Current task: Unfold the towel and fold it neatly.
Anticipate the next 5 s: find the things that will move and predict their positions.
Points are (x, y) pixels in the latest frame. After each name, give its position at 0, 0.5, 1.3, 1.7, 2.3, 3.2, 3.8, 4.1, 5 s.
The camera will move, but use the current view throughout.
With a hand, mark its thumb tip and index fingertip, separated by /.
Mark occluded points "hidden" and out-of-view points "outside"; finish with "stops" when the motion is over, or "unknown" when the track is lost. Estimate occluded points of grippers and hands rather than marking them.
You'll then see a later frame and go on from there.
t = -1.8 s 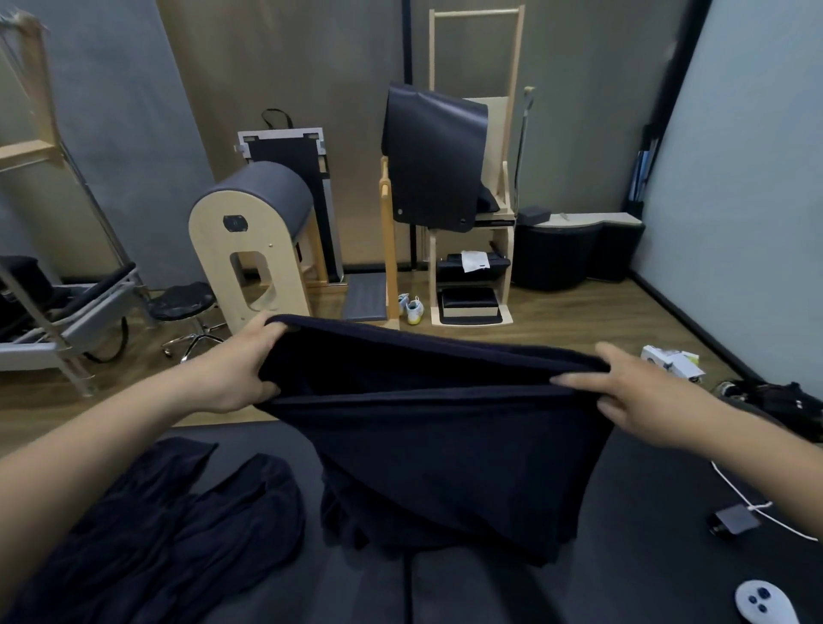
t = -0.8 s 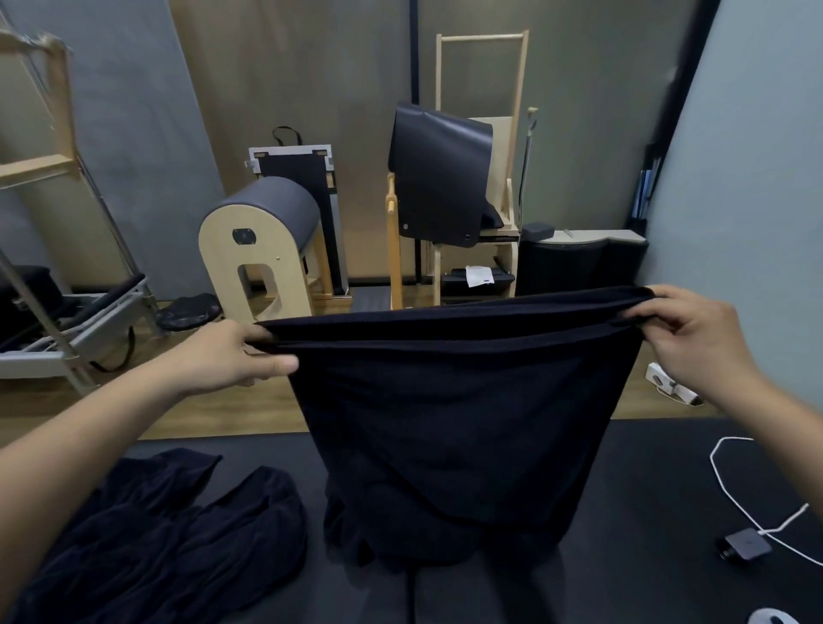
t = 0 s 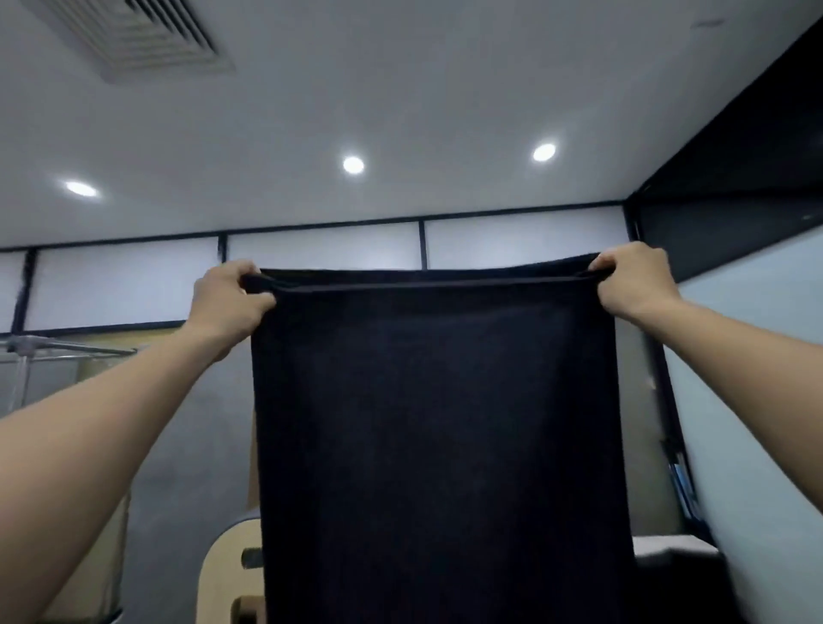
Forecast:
dark navy towel: (440, 457) (440, 498) (430, 522) outside hidden hidden outside outside outside
left hand: (267, 301)/(265, 296) (263, 343)/(250, 327) (283, 406)/(273, 383) outside unknown
right hand: (616, 285)/(589, 268) (600, 318)/(579, 313) (589, 374)/(576, 357) outside unknown

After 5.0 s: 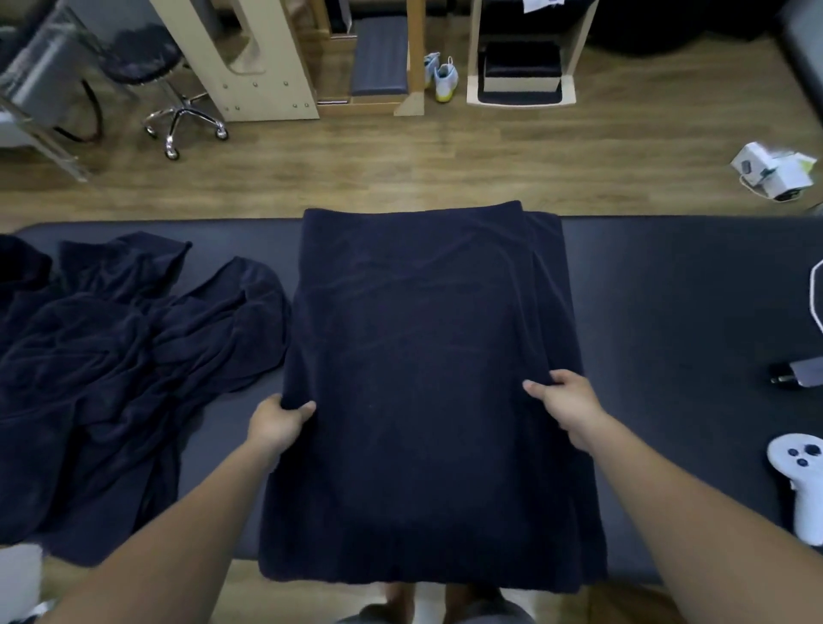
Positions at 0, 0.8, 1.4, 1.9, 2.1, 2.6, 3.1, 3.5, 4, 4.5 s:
dark navy towel: (428, 392) (433, 368) (433, 330) (438, 329) (439, 324) (441, 318) (432, 369) (446, 375) (453, 386) (455, 398)
left hand: (312, 402)/(302, 401) (340, 286)/(316, 278) (304, 256)/(323, 253) (339, 240)/(331, 250) (340, 226)/(326, 212) (331, 219)/(323, 217) (324, 382)/(307, 371) (316, 403)/(309, 414) (317, 527)/(309, 526) (305, 529)/(308, 529)
right hand: (524, 381)/(540, 375) (503, 282)/(516, 286) (543, 242)/(535, 231) (557, 240)/(555, 237) (560, 210)/(556, 208) (559, 210)/(558, 216) (551, 394)/(566, 399) (584, 418)/(590, 429) (599, 452)/(600, 465) (615, 538)/(633, 552)

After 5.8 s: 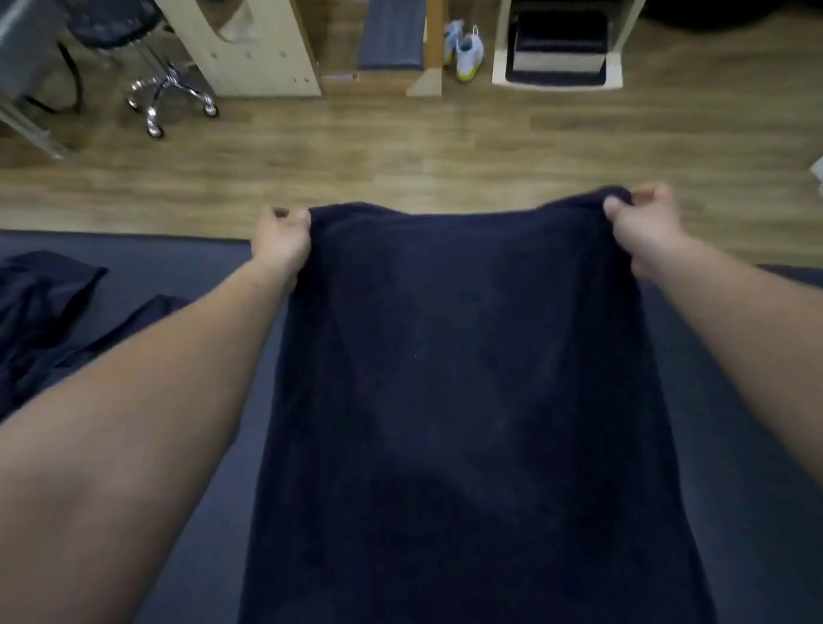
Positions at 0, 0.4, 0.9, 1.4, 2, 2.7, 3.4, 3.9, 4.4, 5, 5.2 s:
dark navy towel: (469, 425) (470, 463) (450, 513) (455, 574) outside outside outside (452, 554) outside (434, 559) (441, 531)
left hand: (310, 211)/(300, 216) (424, 462)/(415, 405) (327, 592)/(316, 522) outside outside outside outside/(196, 587) outside outside (228, 580)/(239, 582) (251, 573)/(237, 581)
right hand: (603, 197)/(623, 194) (475, 489)/(469, 433) outside/(694, 620) outside outside outside outside outside outside outside outside/(662, 580)

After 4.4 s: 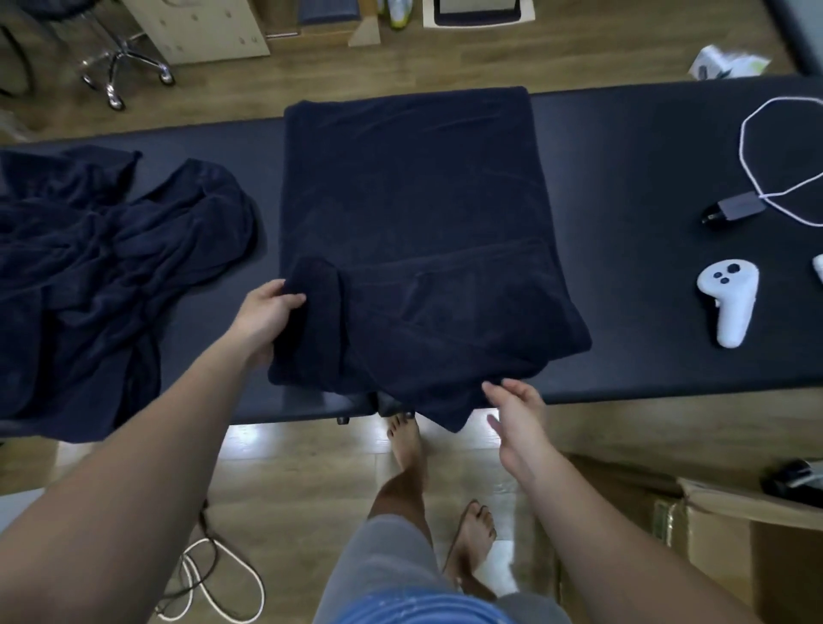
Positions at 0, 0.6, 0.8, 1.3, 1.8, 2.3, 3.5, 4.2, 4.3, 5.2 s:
dark navy towel: (424, 257) (405, 243) (409, 245) (410, 236) (412, 219) (412, 228) (400, 197) (416, 209) (415, 210) (410, 262)
left hand: (305, 298)/(310, 288) (281, 298)/(290, 288) (295, 294)/(287, 295) (295, 294)/(300, 289) (296, 277)/(303, 291) (291, 346)/(293, 354) (233, 257)/(245, 246) (301, 273)/(303, 273) (299, 275)/(299, 272) (397, 334)/(402, 299)
right hand: (483, 384)/(498, 387) (540, 290)/(536, 271) (524, 280)/(542, 254) (509, 291)/(519, 279) (529, 256)/(538, 269) (554, 314)/(563, 305) (580, 212)/(571, 226) (531, 278)/(538, 258) (530, 281)/(539, 261) (444, 305)/(441, 270)

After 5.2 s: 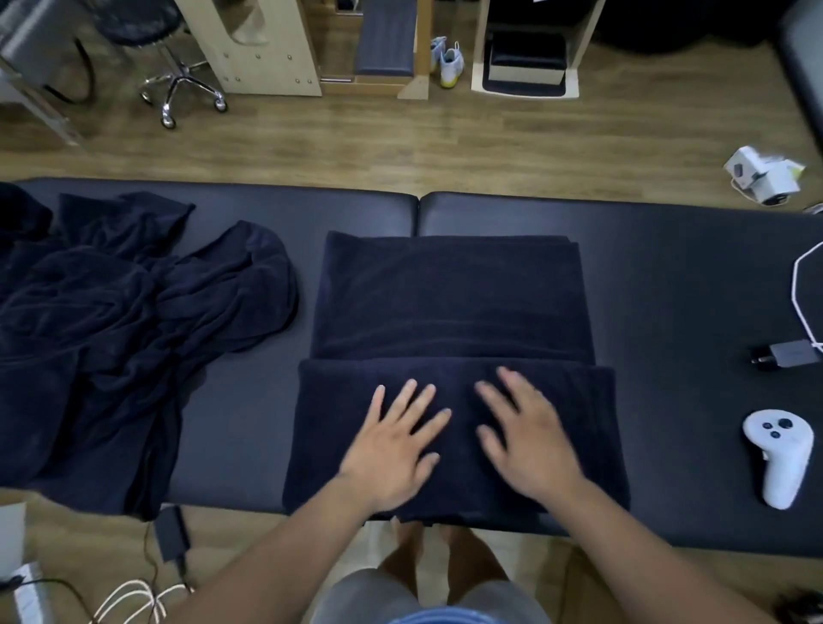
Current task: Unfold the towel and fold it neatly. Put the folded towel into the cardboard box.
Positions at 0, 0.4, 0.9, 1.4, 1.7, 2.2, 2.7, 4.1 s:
dark navy towel: (454, 373) (454, 376) (451, 429) (450, 327) (446, 337) (450, 345) (449, 345) outside
left hand: (434, 452)/(441, 408) (279, 386)/(261, 391) (302, 507)/(287, 492) (293, 318)/(294, 317) (320, 367)/(311, 363) (469, 382)/(479, 332) (340, 314)/(307, 320) outside
right hand: (486, 427)/(485, 385) (601, 438)/(618, 425) (597, 525)/(618, 485) (614, 329)/(622, 321) (576, 379)/(588, 367) (428, 355)/(415, 326) (550, 335)/(587, 310) outside

